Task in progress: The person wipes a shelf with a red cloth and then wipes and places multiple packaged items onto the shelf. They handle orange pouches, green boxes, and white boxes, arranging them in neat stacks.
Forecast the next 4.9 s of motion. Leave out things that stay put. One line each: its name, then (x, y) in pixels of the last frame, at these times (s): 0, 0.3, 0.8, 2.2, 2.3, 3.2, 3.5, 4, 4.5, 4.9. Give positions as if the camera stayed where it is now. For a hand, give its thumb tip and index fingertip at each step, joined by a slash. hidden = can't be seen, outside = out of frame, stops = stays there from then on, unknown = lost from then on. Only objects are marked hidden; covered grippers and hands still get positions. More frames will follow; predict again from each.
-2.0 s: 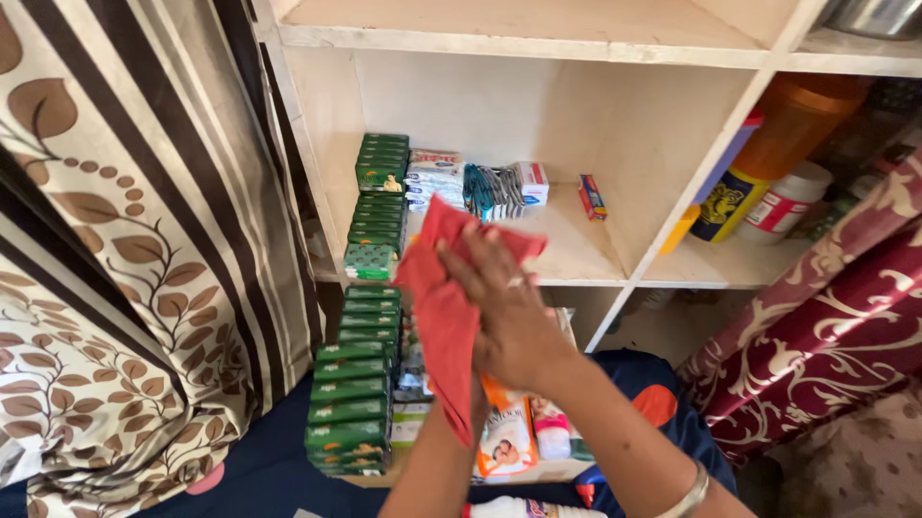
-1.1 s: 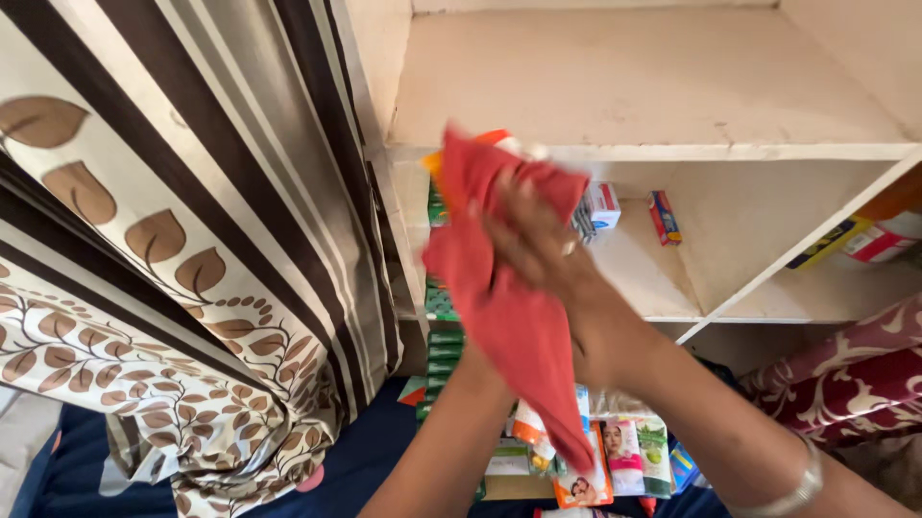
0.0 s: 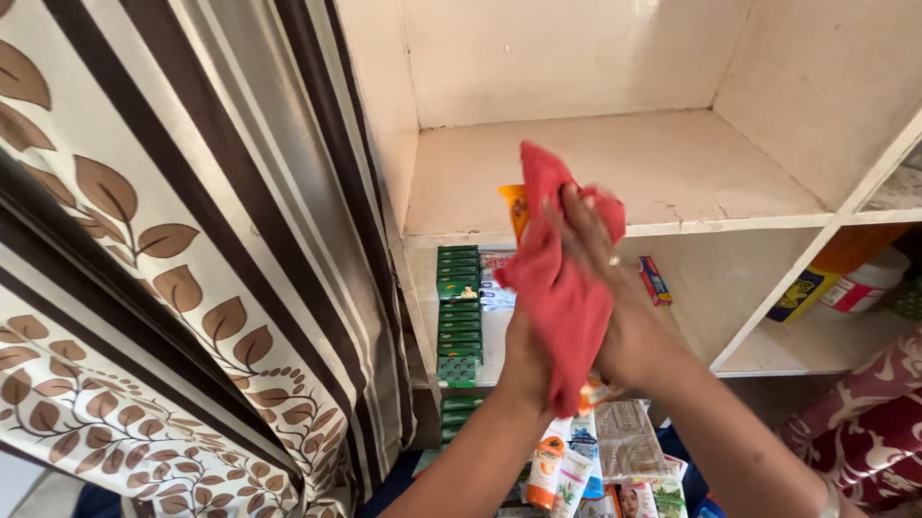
red cloth: (562, 281) (620, 274) (565, 301) (521, 291) (540, 243) (553, 199) (506, 169) (632, 143) (524, 202) (653, 150)
orange and white Santoor pouch with spout: (519, 219) (538, 281) (529, 284) (458, 262) (443, 263) (421, 147) (448, 143) (450, 144) (458, 116) (459, 122)
left hand: (528, 271)/(562, 224) (480, 244)/(533, 214) (514, 244)/(495, 218) (420, 225)/(460, 187) (396, 220)/(412, 180) (449, 182)/(396, 54) (465, 168)/(455, 73) (471, 164)/(457, 84) (483, 142)/(456, 48) (470, 138)/(455, 57)
right hand: (548, 313)/(556, 220) (623, 259)/(590, 244) (555, 281)/(535, 250) (508, 280)/(493, 250) (566, 207)/(526, 209) (541, 232)/(537, 187) (465, 227)/(445, 200) (636, 181)/(632, 152) (527, 222)/(509, 188) (650, 164)/(652, 143)

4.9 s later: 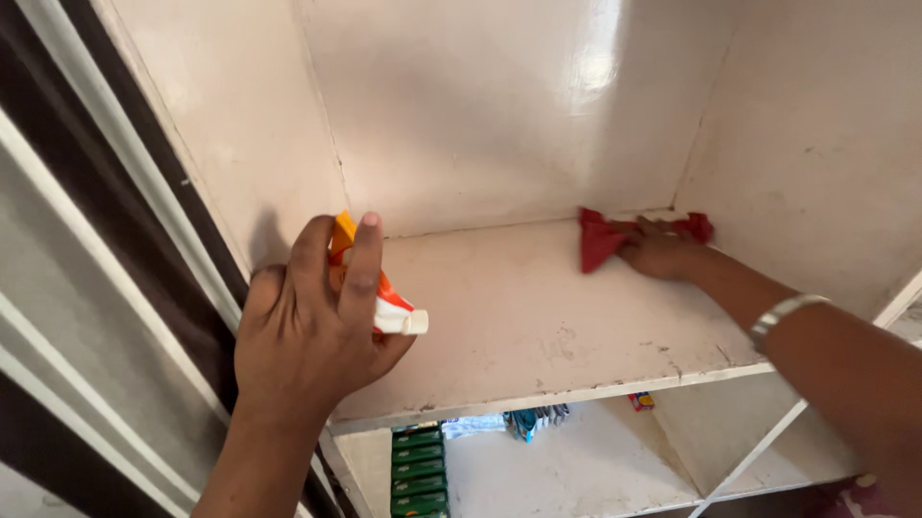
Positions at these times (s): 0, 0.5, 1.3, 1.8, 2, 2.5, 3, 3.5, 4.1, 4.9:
red cloth: (617, 236) (471, 308) (691, 305) (594, 296) (473, 365) (639, 355) (579, 475) (677, 389) (669, 381) (684, 379)
orange and white Santoor pouch with spout: (380, 291) (397, 299) (372, 283) (394, 281) (399, 280) (380, 282) (369, 319) (598, 227) (581, 238) (597, 245)
left hand: (401, 299)/(363, 212) (424, 309)/(366, 222) (390, 295)/(349, 206) (394, 299)/(356, 224) (401, 305)/(362, 227) (405, 339)/(363, 232) (437, 331)/(328, 239) (703, 213)/(582, 147) (609, 287)/(599, 260) (625, 313)/(624, 288)
right hand: (616, 254)/(614, 227) (490, 323)/(440, 296) (713, 335)/(705, 294) (600, 328)/(595, 285) (517, 406)/(489, 355) (676, 339)/(642, 295) (569, 464)/(593, 460) (644, 335)/(661, 314) (661, 296)/(670, 287) (646, 310)/(665, 284)

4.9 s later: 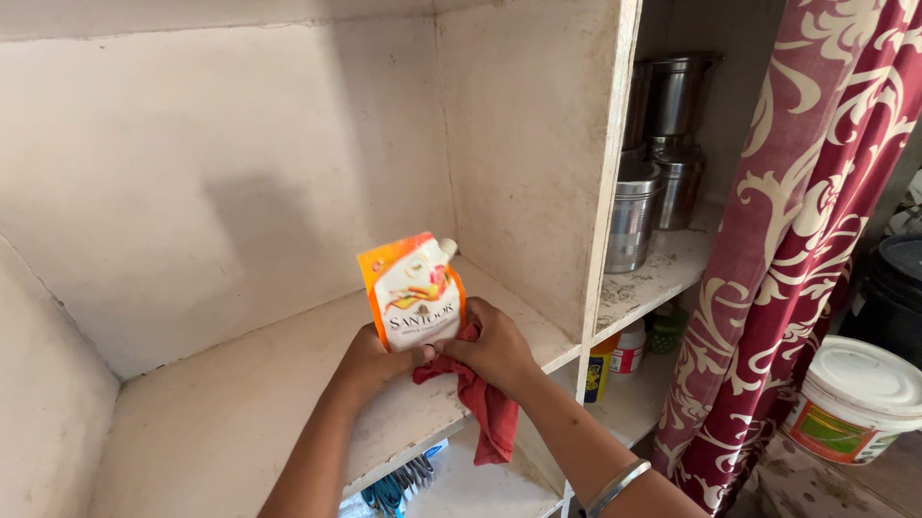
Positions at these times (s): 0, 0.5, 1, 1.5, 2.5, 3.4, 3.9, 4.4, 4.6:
red cloth: (484, 396) (477, 398) (481, 393) (476, 393) (476, 385) (495, 405) outside outside outside
orange and white Santoor pouch with spout: (416, 298) (397, 281) (424, 234) (429, 227) (441, 229) stops
left hand: (428, 355)/(427, 333) (413, 324)/(400, 313) (438, 268)/(402, 254) (437, 260)/(402, 250) (407, 272)/(376, 262) (438, 332)/(416, 323) outside outside outside
right hand: (439, 348)/(453, 320) (442, 340)/(467, 331) (447, 318)/(453, 317) (447, 308)/(455, 308) (434, 299)/(449, 298) (453, 352)/(447, 343) outside outside outside

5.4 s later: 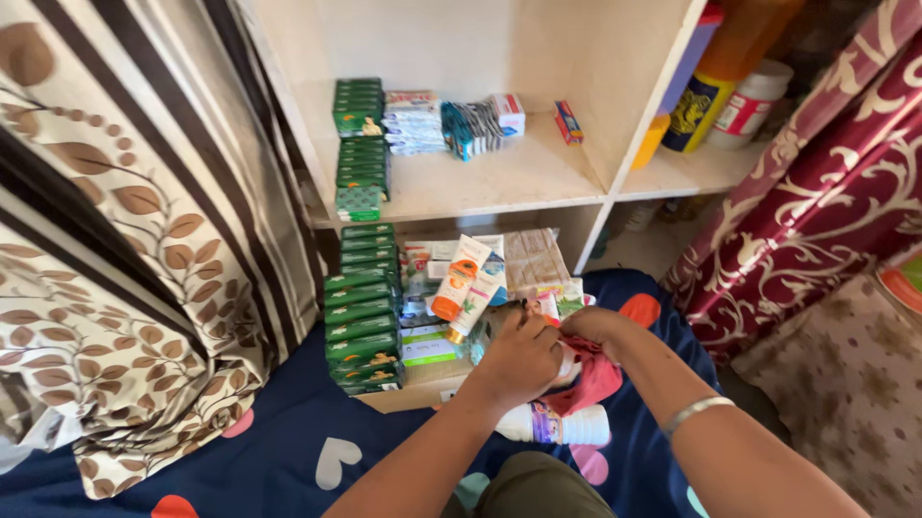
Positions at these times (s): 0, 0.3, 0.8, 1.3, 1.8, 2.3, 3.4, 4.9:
red cloth: (588, 377) (614, 334) (565, 240) (439, 237) (467, 227) (507, 235) (531, 156) outside
orange and white Santoor pouch: (559, 353) (561, 287) (492, 281) (508, 326) (529, 354) (554, 360) (544, 300) outside
left hand: (554, 362)/(549, 355) (528, 295)/(507, 262) (453, 253)/(496, 234) (452, 261)/(512, 229) (461, 283)/(528, 243) (500, 300)/(547, 240) (492, 263)/(551, 226) outside
right hand: (560, 329)/(559, 335) (580, 276)/(579, 282) (590, 192)/(577, 196) (478, 283)/(466, 226) (484, 289)/(481, 216) (508, 331)/(521, 246) (513, 238)/(497, 190) outside

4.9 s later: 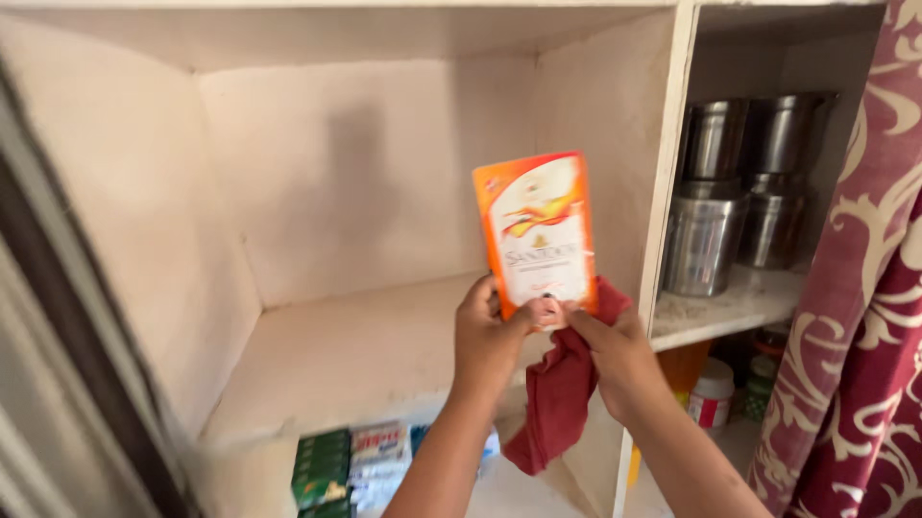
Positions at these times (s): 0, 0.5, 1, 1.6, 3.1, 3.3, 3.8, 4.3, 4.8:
red cloth: (559, 388) (558, 335) (548, 315) (551, 319) (467, 491) outside outside outside outside
orange and white Santoor pouch: (537, 242) (518, 224) (502, 215) (510, 213) (504, 292) stops
left hand: (542, 301)/(527, 277) (502, 259)/(497, 254) (502, 262)/(479, 259) (506, 270)/(498, 275) outside/(393, 483) outside outside outside outside
right hand: (567, 302)/(559, 296) (544, 309)/(549, 310) (526, 293)/(531, 290) (523, 299)/(538, 296) (504, 476)/(452, 445) outside outside outside outside

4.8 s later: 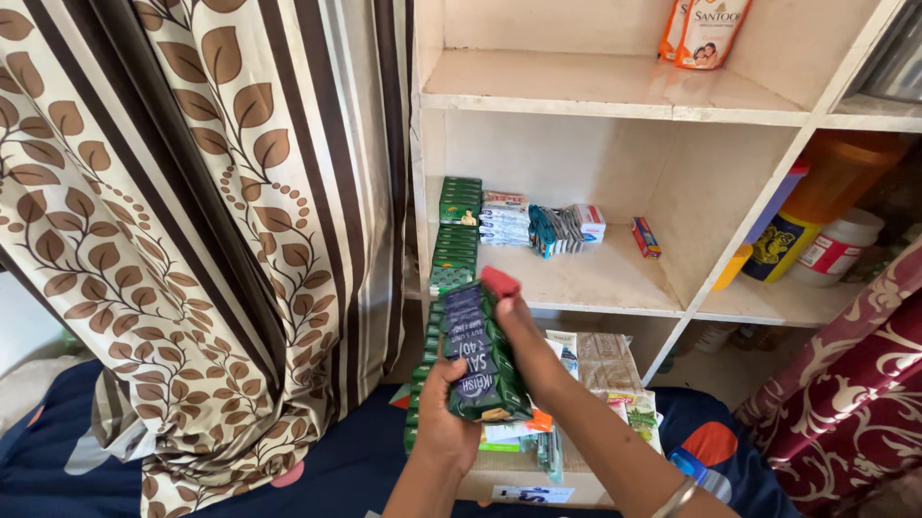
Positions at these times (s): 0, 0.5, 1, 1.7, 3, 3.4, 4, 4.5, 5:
red cloth: (500, 283) (481, 325) (508, 306) (493, 372) (502, 331) (500, 316) (514, 331) (511, 391) (535, 415)
green soap multipack: (480, 354) (475, 377) (473, 350) (430, 364) (424, 333) (454, 375) (483, 393) (435, 373) (457, 353)
left hand: (455, 360)/(473, 336) (425, 323)/(464, 323) (434, 344)/(455, 323) (402, 348)/(448, 322) (466, 345)/(412, 299) (422, 369)/(501, 314) (459, 353)/(462, 344) (398, 364)/(432, 339) (425, 336)/(452, 336)
right hand: (504, 303)/(492, 280) (506, 363)/(502, 313) (547, 327)/(505, 306) (518, 414)/(483, 376) (461, 438)/(457, 336) (500, 385)/(496, 374) (540, 342)/(502, 336) (533, 396)/(518, 378) (529, 367)/(536, 315)

